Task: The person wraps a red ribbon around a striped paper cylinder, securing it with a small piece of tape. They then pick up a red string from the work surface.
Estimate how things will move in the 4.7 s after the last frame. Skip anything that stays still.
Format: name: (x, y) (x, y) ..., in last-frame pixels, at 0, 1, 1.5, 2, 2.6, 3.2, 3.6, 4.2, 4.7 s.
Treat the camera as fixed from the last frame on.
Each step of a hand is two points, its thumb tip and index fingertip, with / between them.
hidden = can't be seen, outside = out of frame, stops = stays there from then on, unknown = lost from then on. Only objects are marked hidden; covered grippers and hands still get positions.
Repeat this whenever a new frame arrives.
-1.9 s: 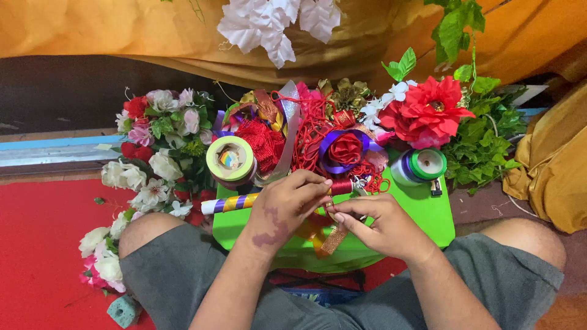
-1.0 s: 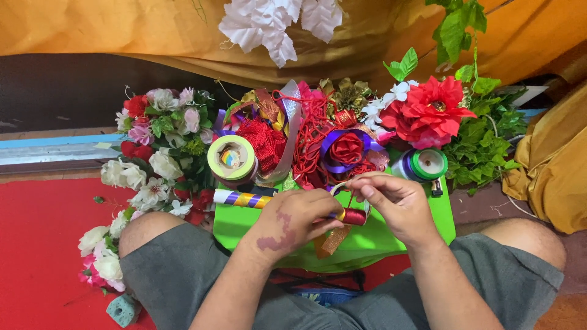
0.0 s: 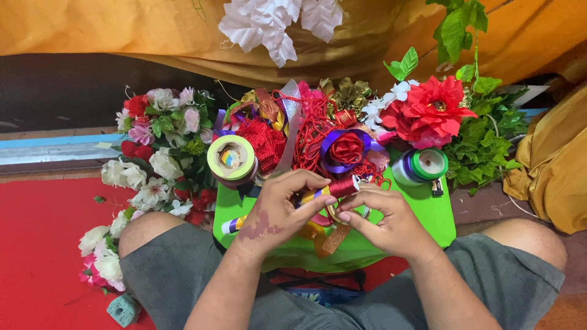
purple and gold striped paper cylinder with red-wrapped end: (292, 204) (291, 209) (288, 207) (279, 201) (307, 127) (318, 121) (323, 116) (328, 116) (329, 117)
left hand: (333, 200)/(329, 187) (339, 211)/(336, 199) (338, 213)/(336, 200) (335, 220)/(337, 179) (328, 183)/(326, 164) (343, 188)/(339, 175) (339, 192)/(349, 173) (349, 201)/(352, 178) (339, 195)/(348, 176)
right hand: (344, 215)/(339, 214) (342, 207)/(338, 208) (347, 204)/(339, 198) (339, 217)/(335, 198) (364, 193)/(367, 174) (363, 192)/(357, 179) (363, 193)/(358, 180) (365, 193)/(358, 181) (361, 197)/(351, 183)

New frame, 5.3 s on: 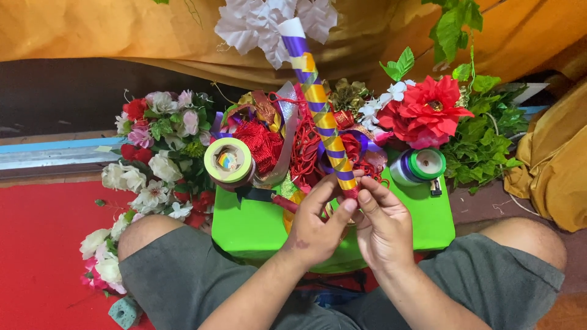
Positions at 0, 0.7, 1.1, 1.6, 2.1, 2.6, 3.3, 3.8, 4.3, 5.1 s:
purple and gold striped paper cylinder with red-wrapped end: (322, 113) (362, 109) (350, 112) (350, 114) (347, 126) (340, 128) (339, 129) (341, 131) (350, 141) (358, 146)
left hand: (353, 200)/(360, 173) (333, 196)/(342, 177) (328, 193)/(345, 177) (330, 191)/(352, 172) (331, 192)/(350, 168) (333, 195)/(350, 170) (333, 195)/(351, 170) (335, 196)/(352, 173) (336, 198)/(353, 182) (339, 201)/(355, 186)
right hand: (362, 195)/(364, 179) (351, 196)/(357, 189) (347, 197)/(351, 196) (350, 196)/(353, 195) (355, 195)/(355, 194) (351, 199)/(350, 193) (355, 198)/(358, 186) (350, 199)/(345, 201) (349, 197)/(349, 197) (352, 203)/(350, 203)

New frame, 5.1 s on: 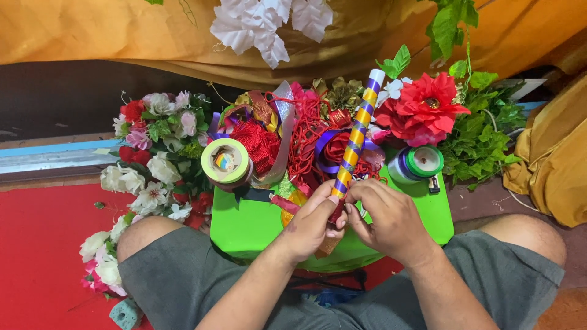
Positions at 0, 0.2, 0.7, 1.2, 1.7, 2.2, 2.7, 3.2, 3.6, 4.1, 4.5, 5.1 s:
purple and gold striped paper cylinder with red-wrapped end: (355, 145) (357, 142) (355, 141) (347, 137) (342, 137) (339, 136) (346, 139) (346, 138) (355, 140) (359, 140) (341, 137) (347, 144)

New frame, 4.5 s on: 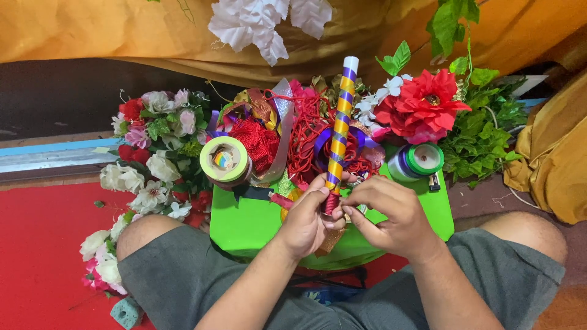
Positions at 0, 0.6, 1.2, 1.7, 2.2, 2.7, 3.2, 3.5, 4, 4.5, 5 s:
purple and gold striped paper cylinder with red-wrapped end: (340, 135) (346, 142) (356, 143) (350, 140) (353, 142) (348, 140) (348, 141) (349, 141) (353, 140) (351, 141) (348, 140)
left hand: (331, 191)/(348, 172) (333, 196)/(349, 181) (336, 199)/(350, 184) (334, 197)/(350, 181) (336, 198)/(350, 184) (335, 197)/(350, 182) stops
right hand: (342, 204)/(341, 204) (344, 197)/(343, 200) (349, 202)/(350, 203) (354, 197)/(350, 196) (350, 199)/(348, 201) (349, 204)/(348, 202) (345, 199)/(345, 199) (347, 198)/(345, 199) (348, 201)/(349, 202) (351, 191)/(342, 194) (350, 191)/(344, 197)

